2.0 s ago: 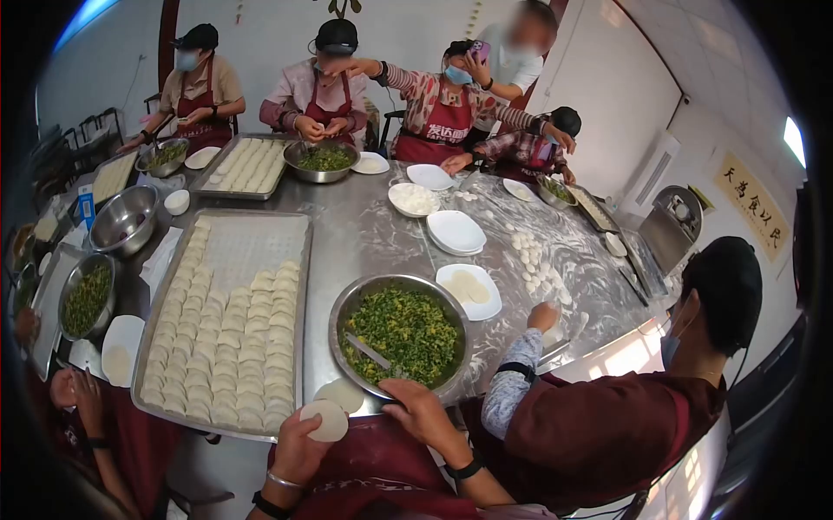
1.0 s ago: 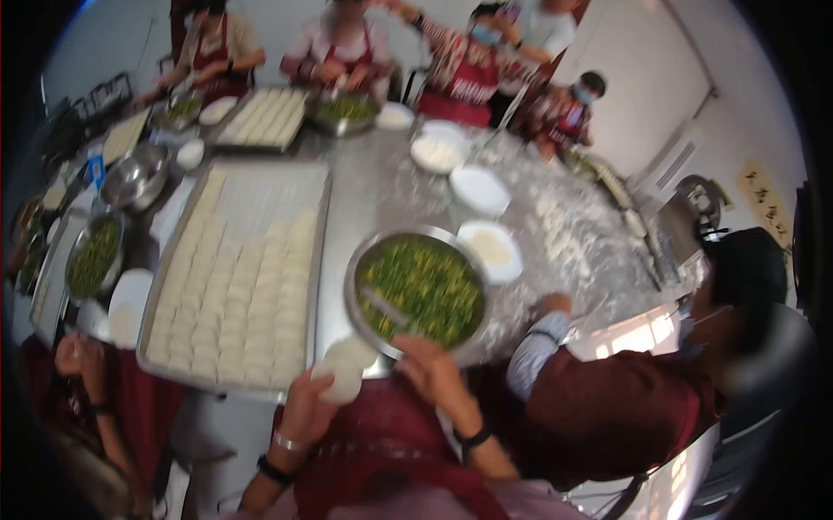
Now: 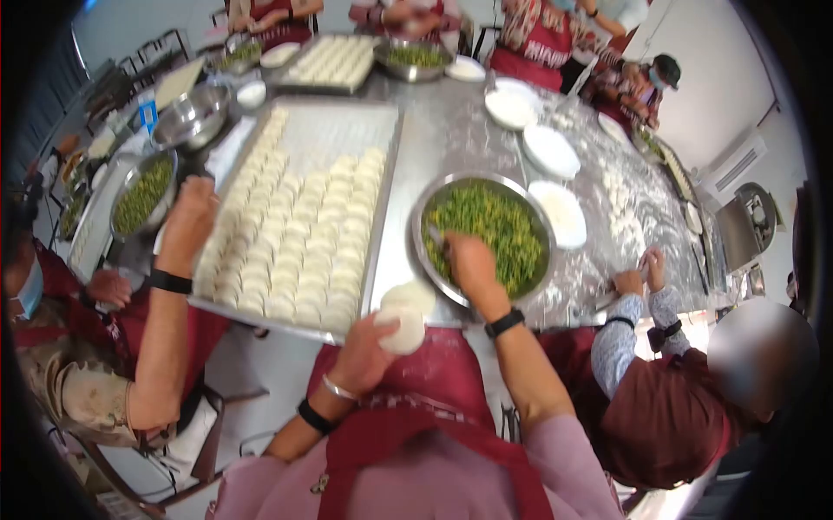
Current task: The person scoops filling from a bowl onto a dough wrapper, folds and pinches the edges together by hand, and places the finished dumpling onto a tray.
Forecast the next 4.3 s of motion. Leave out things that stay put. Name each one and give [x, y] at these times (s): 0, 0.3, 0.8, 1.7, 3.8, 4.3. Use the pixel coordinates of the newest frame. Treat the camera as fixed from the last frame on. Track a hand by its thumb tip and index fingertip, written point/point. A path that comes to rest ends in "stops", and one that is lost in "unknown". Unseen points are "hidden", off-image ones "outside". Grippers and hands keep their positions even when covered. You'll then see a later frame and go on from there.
flat metal filling spatula: [436, 237] [435, 243] [492, 243] [505, 276] [511, 285] [512, 280]
left hand: [395, 322]/[405, 307] [395, 322]/[407, 308] [401, 322]/[413, 306] [413, 317]/[424, 298] stops
right hand: [453, 250]/[450, 247] [447, 251]/[444, 241] [491, 250]/[493, 234] [501, 270]/[502, 267] [507, 279]/[508, 274] [522, 271]/[519, 270]

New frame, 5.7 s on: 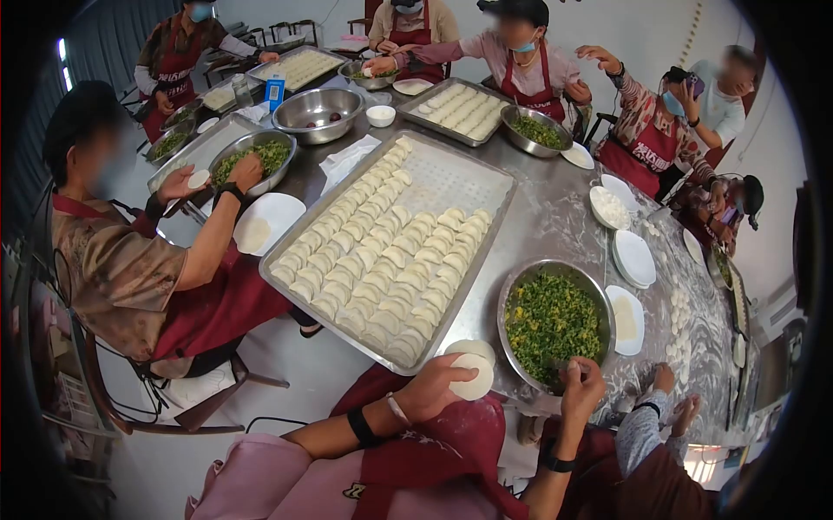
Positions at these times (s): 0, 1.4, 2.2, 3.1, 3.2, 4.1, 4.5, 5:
round dough wrapper: [471, 376] [474, 377] [484, 367] [492, 344] [490, 340] [523, 322] [503, 323] [492, 314]
flat metal filling spatula: [564, 373] [568, 369] [551, 335] [543, 341] [543, 339] [533, 345] [567, 350] [547, 338]
left hand: [477, 371]/[487, 358] [475, 379]/[485, 365] [488, 360]/[498, 351] [494, 337]/[504, 330] [492, 333]/[502, 327] [519, 293]/[538, 299] [498, 297]/[512, 300] [485, 290]/[500, 296]
right hand: [575, 363]/[573, 362] [579, 360]/[577, 359] [566, 342]/[566, 337] [568, 342]/[562, 342] [568, 341]/[562, 341] [542, 372]/[542, 365] [588, 349]/[585, 348] [572, 342]/[565, 341]

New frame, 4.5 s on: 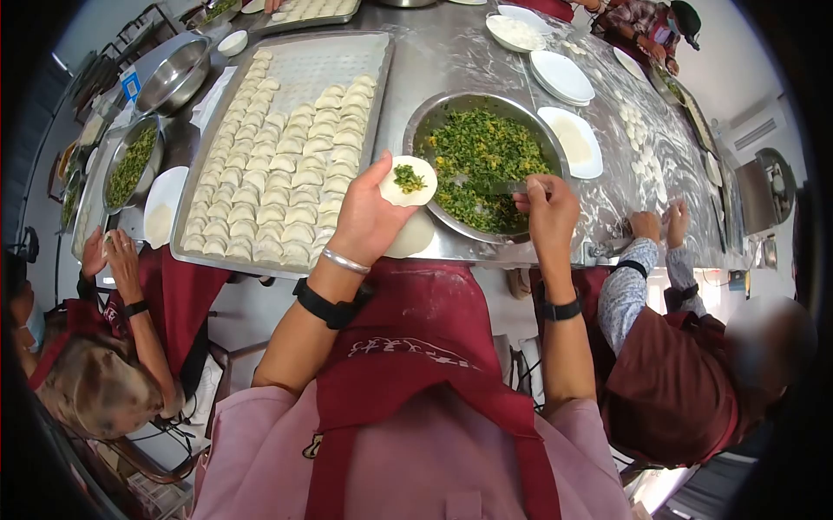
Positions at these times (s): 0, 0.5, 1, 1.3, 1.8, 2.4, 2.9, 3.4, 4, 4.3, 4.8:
round dough wrapper: [407, 181] [392, 176] [425, 173] [426, 171] [436, 193] [441, 206] [437, 209] [434, 210] stops
flat metal filling spatula: [508, 187] [480, 180] [503, 167] [451, 190] [518, 185] [488, 205] [482, 205] [539, 194] [547, 201] [556, 202] [556, 202]
left hand: [386, 153]/[408, 151] [368, 151]/[394, 151] [404, 142]/[431, 142] [408, 138]/[438, 139] [409, 160]/[448, 166] [419, 176]/[456, 182] [414, 177]/[452, 185] [411, 178]/[448, 187] [404, 182]/[438, 186] [401, 180]/[437, 183] [406, 183]/[446, 180]
right hand: [533, 179]/[529, 178] [511, 176]/[503, 177] [537, 169]/[526, 168] [479, 223]/[475, 211] [571, 193]/[560, 190] [531, 194]/[519, 195] [527, 197]/[515, 196] [577, 198]/[568, 195] [571, 201]/[579, 195] [575, 211]/[594, 194] [447, 247]/[447, 223]

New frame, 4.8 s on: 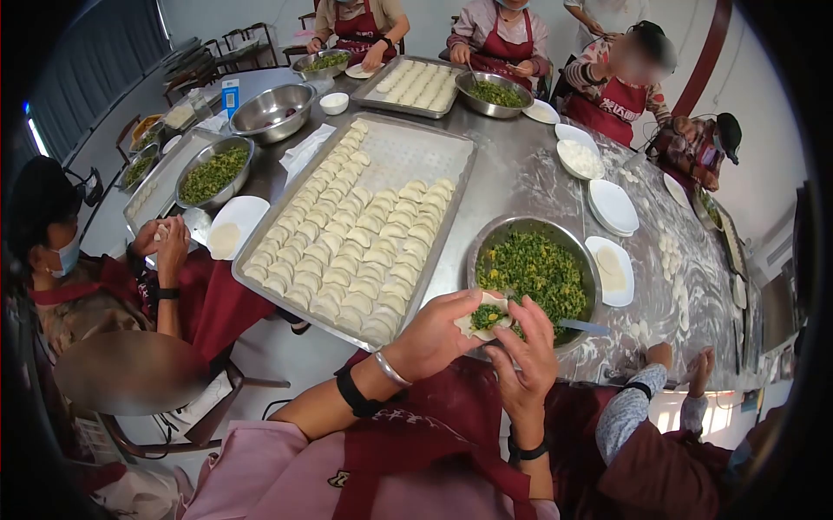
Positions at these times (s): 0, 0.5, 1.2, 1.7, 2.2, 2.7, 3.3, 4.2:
round dough wrapper: [485, 316] [490, 323] [486, 327] [492, 303] [496, 312] [498, 321] [494, 327] [482, 337]
left hand: [475, 292]/[504, 296] [479, 301]/[506, 304] [506, 333]/[514, 318] [486, 305]/[489, 283] [496, 321]/[501, 298] [495, 327]/[503, 303] [493, 331]/[502, 312] [481, 344]/[502, 323]
right hand: [492, 348]/[498, 330] [495, 347]/[501, 339] [502, 322]/[506, 312] [504, 321]/[514, 303] [507, 322]/[512, 311] [500, 329]/[510, 312] [500, 332]/[508, 320] [487, 344]/[493, 332]

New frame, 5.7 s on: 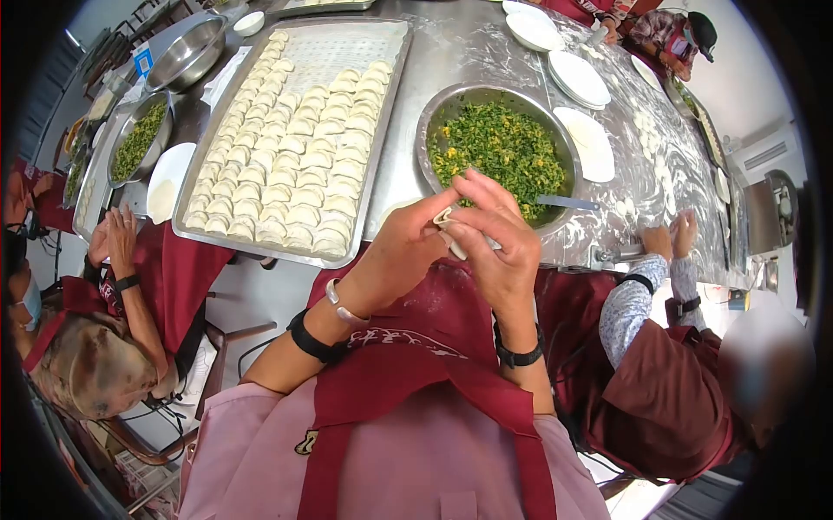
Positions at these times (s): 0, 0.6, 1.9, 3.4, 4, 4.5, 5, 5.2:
round dough wrapper: [448, 226] [451, 228] [461, 233] [443, 234] [439, 225] [428, 243] [408, 269] [406, 275]
left hand: [452, 238]/[466, 190] [447, 239]/[457, 187] [458, 243]/[468, 204] [435, 220]/[459, 198] [427, 212]/[454, 191] [415, 228]/[448, 208] [400, 238]/[433, 238] [408, 244]/[441, 245]
right hand: [451, 230]/[453, 214] [451, 227]/[455, 207] [533, 260]/[550, 231] [435, 224]/[440, 182] [460, 215]/[456, 203] [439, 242]/[438, 211] [418, 260]/[411, 246] [413, 272]/[406, 259]

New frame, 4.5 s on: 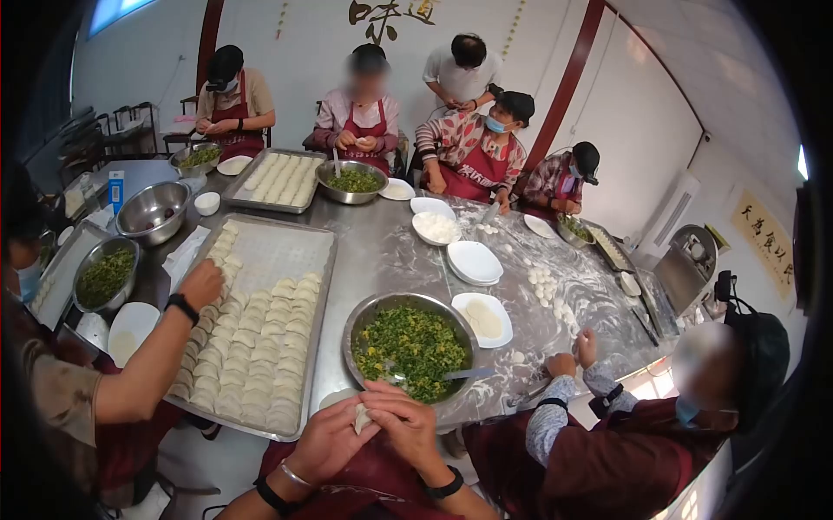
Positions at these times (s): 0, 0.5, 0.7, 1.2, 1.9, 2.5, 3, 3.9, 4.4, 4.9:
round dough wrapper: [362, 416] [351, 433] [349, 437] [358, 415] [368, 432] hidden hidden [361, 425] [359, 417] [370, 427]
left hand: [352, 407]/[373, 393] [343, 414]/[365, 413] [348, 418]/[371, 417] [348, 409]/[373, 412] [356, 419]/[376, 423] [355, 418]/[377, 425] [366, 434]/[371, 422] [354, 419]/[365, 415] [364, 427]/[367, 407] [345, 415]/[378, 408]
right hand: [369, 415]/[366, 395] [357, 427]/[351, 418] [354, 435]/[348, 427] [363, 419]/[357, 408] [363, 423]/[357, 414] [360, 428]/[354, 410] [358, 427]/[353, 407] [349, 420]/[347, 403] [352, 431]/[356, 395] [366, 436]/[373, 407]

